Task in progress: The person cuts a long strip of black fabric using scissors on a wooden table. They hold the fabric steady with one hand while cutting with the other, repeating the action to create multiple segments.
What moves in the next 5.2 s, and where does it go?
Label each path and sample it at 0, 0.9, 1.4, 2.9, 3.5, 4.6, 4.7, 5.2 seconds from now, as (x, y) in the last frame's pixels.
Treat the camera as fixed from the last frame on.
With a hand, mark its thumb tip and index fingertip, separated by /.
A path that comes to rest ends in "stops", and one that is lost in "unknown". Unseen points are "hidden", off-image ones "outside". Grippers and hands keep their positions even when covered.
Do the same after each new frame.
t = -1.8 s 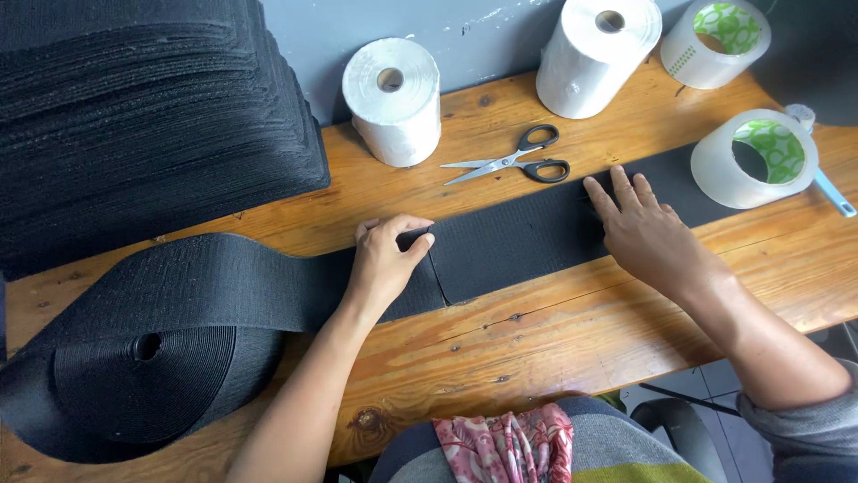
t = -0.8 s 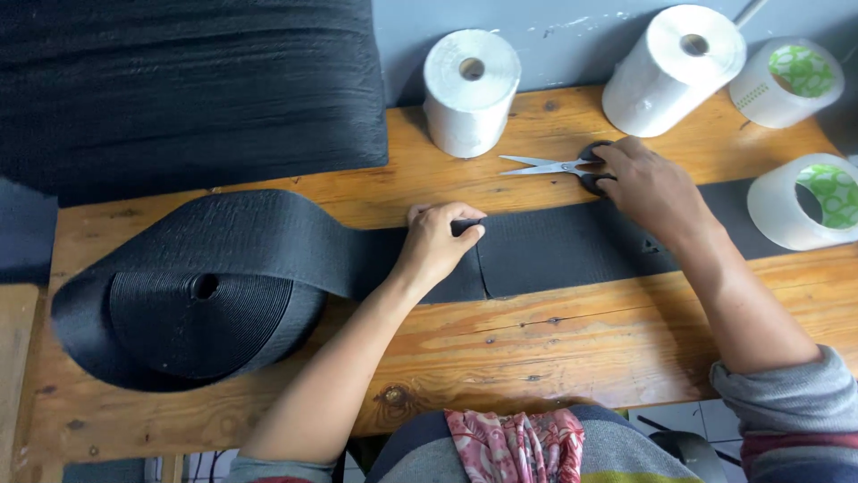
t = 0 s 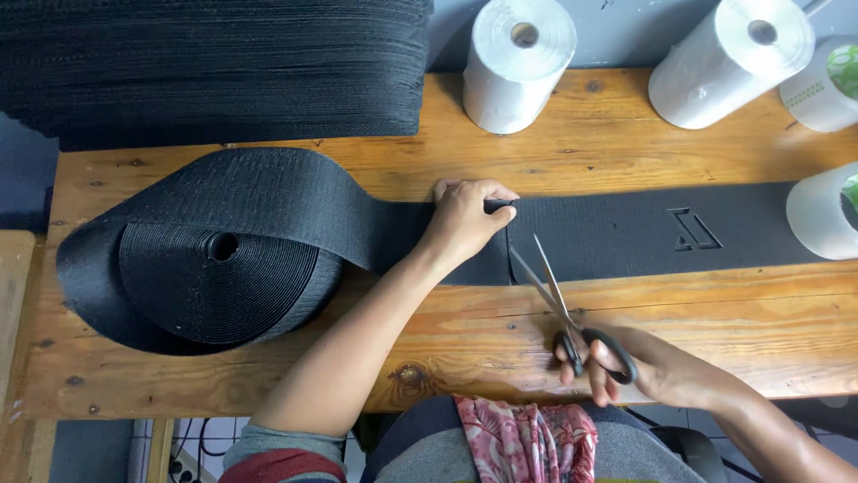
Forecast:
black-handled scissors: (567, 322) (538, 316) (530, 306) (521, 293) stops
right hand: (599, 344)/(563, 370) (557, 326)/(516, 350) (544, 317)/(509, 340) (531, 298)/(507, 325) (531, 300)/(507, 324) (526, 303)/(506, 324) stops

